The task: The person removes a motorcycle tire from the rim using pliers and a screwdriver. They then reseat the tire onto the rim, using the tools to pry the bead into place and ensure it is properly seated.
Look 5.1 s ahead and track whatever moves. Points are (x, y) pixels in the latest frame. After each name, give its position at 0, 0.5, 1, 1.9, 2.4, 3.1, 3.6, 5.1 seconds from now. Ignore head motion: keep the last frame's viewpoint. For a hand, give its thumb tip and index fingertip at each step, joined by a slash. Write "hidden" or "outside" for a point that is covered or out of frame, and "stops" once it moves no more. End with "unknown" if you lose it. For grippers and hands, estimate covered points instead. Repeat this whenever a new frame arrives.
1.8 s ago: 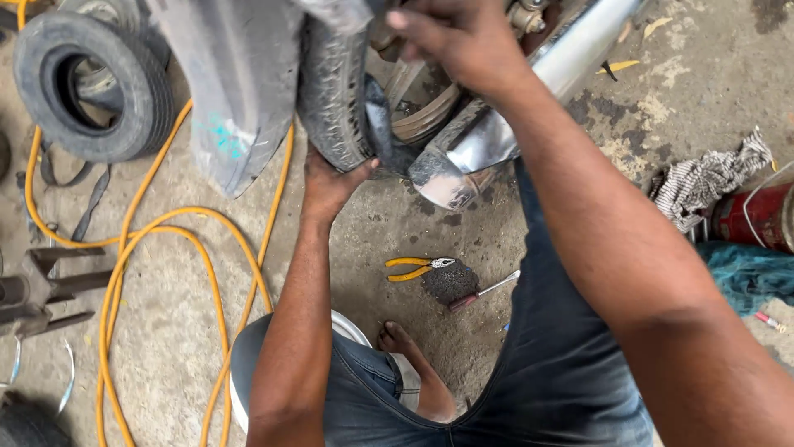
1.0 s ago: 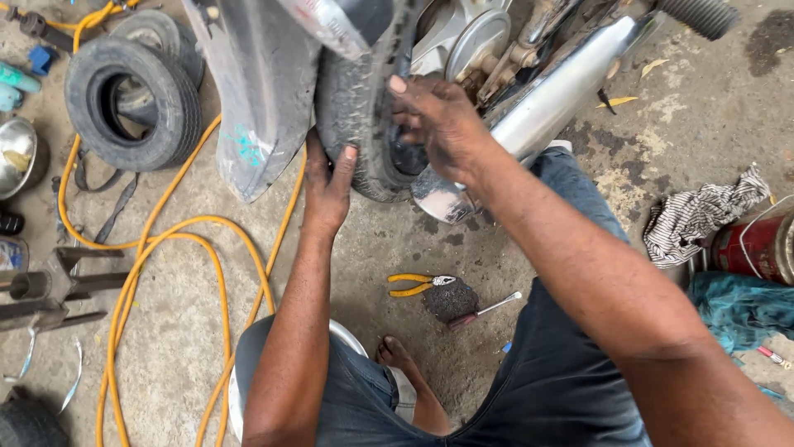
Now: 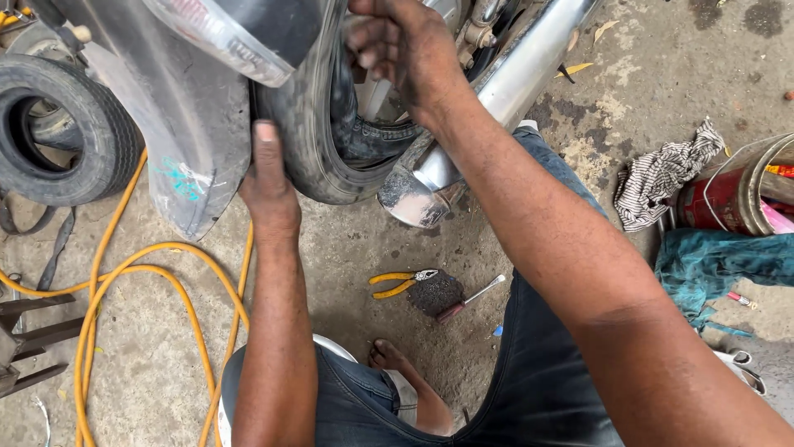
black motorcycle tire: (304, 124) (323, 112) (325, 110) (327, 119) (317, 111) (337, 114) (335, 126) (328, 125)
black rubber inner tube: (357, 130) (381, 128) (381, 145) (382, 146) (383, 146) (388, 148) (401, 150) (372, 99)
left hand: (286, 134)/(263, 115) (310, 139)/(280, 109) (319, 163)/(281, 127) (370, 181)/(308, 134) (359, 167)/(305, 136) (304, 149)/(289, 126) (306, 155)/(303, 132) (284, 146)/(287, 128)
right hand: (370, 1)/(354, 15) (385, 70)/(378, 43) (352, 55)/(334, 56) unknown

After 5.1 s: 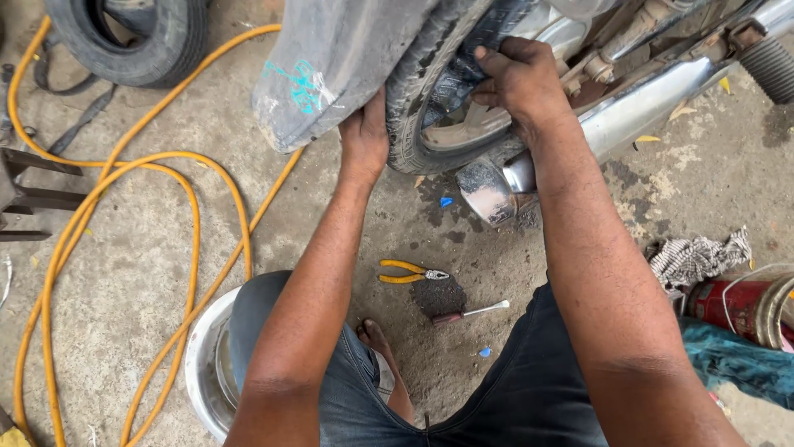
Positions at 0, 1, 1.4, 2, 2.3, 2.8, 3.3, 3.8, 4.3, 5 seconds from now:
black motorcycle tire: (419, 81) (438, 71) (429, 60) (447, 53) (437, 59) (414, 56) (417, 79) (401, 79) (409, 101) (392, 60)
black rubber inner tube: (465, 72) (508, 36) (499, 24) (480, 55) (488, 38) (471, 47) (463, 95) (440, 100) (443, 122) (434, 113)
left hand: (374, 85)/(375, 72) (398, 85)/(386, 71) (387, 89)/(375, 69) (419, 43)/(406, 36) (409, 38)/(400, 39) (386, 100)/(381, 85) (446, 190)/(468, 166) (456, 155)/(469, 126) (481, 167)/(485, 136) (454, 155)/(474, 126)
right hand: (477, 55)/(478, 52) (455, 80)/(444, 72) (488, 37)/(482, 26) (490, 25)/(467, 18) (461, 75)/(448, 49) (430, 96)/(474, 63) (461, 151)/(475, 126) (487, 140)/(503, 114) (498, 134)/(511, 111) (512, 121)/(528, 96)

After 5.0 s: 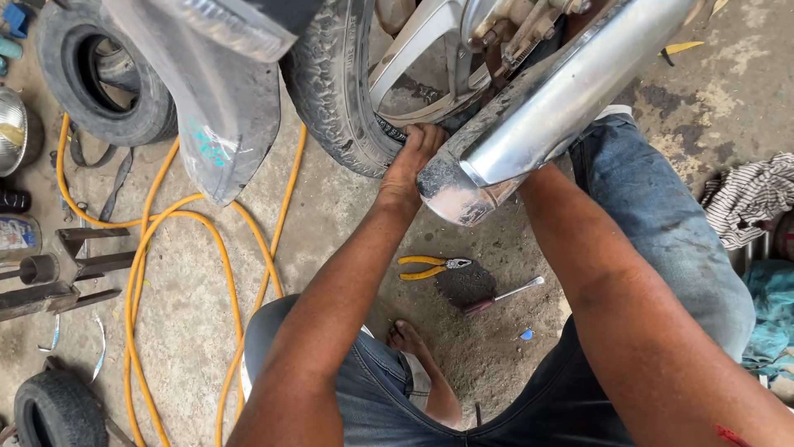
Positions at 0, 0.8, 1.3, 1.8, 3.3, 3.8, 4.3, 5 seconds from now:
black motorcycle tire: (329, 93) (351, 119) (312, 86) (337, 62) (274, 117) (293, 169) (323, 152) (362, 130)
red-handled screwdriver: (500, 297) (500, 297) (500, 297) (500, 297) (500, 297) (511, 285) (521, 273) (673, 275)
left hand: (421, 168)/(432, 132) (471, 184)/(456, 149) (407, 174)/(409, 133) (425, 156)/(415, 126) (324, 161)/(267, 118) (310, 161)/(280, 132) (356, 116)/(317, 89) (388, 141)/(310, 114)
right hand: (472, 115)/(483, 83) (459, 133)/(466, 105) (461, 100)/(470, 67) (439, 132)/(443, 97) (385, 318)/(375, 294) (731, 296)/(743, 297) (565, 286)/(574, 290) (667, 226)/(673, 243)

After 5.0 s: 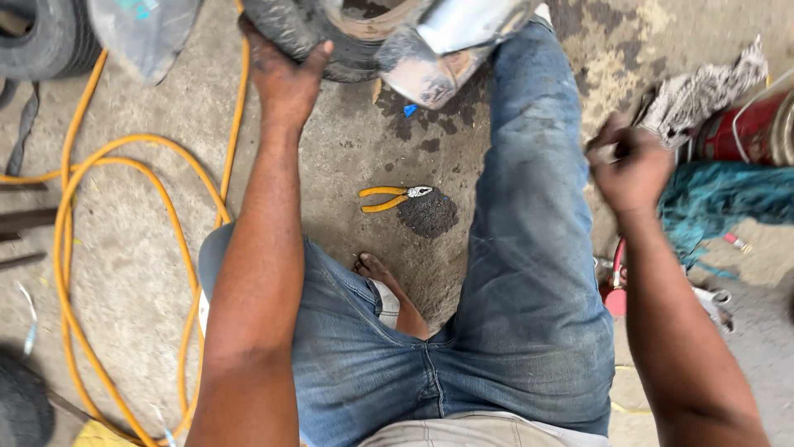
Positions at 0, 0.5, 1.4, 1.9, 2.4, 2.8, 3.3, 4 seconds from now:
black motorcycle tire: (298, 31) (305, 41) (316, 49) (315, 36) (308, 47) (341, 42) (329, 63) (327, 67)
red-handled screwdriver: (605, 154) (489, 130) (445, 52) (433, 89) (409, 99) (340, 87) (419, 63) hidden
left hand: (328, 45)/(236, 9) (331, 60)/(244, 25) (343, 98)/(276, 33) (342, 72)/(282, 48) (343, 73)/(273, 38) (332, 1)/(309, 1) outside outside
right hand: (604, 131)/(609, 149) (473, 158)/(497, 150) (441, 51)/(445, 48) (420, 99)/(431, 100) (386, 115)/(397, 116) (289, 97)/(289, 95) (397, 61)/(409, 84) (365, 40)/(394, 50)

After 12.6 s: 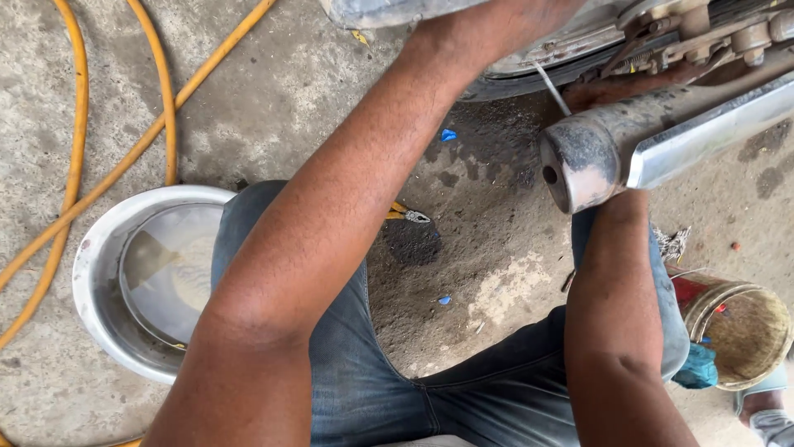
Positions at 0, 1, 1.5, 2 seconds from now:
black motorcycle tire: (496, 84) (506, 92) (485, 43) (516, 98)
red-handled screwdriver: (560, 99) (517, 111) (466, 138) (463, 138)
left hand: outside (491, 10)/outside (521, 49)/(466, 5) (525, 1)/outside
right hand: (598, 111)/(578, 105) (541, 120)/(558, 132) (446, 139)/(443, 155) (437, 150)/(441, 150)

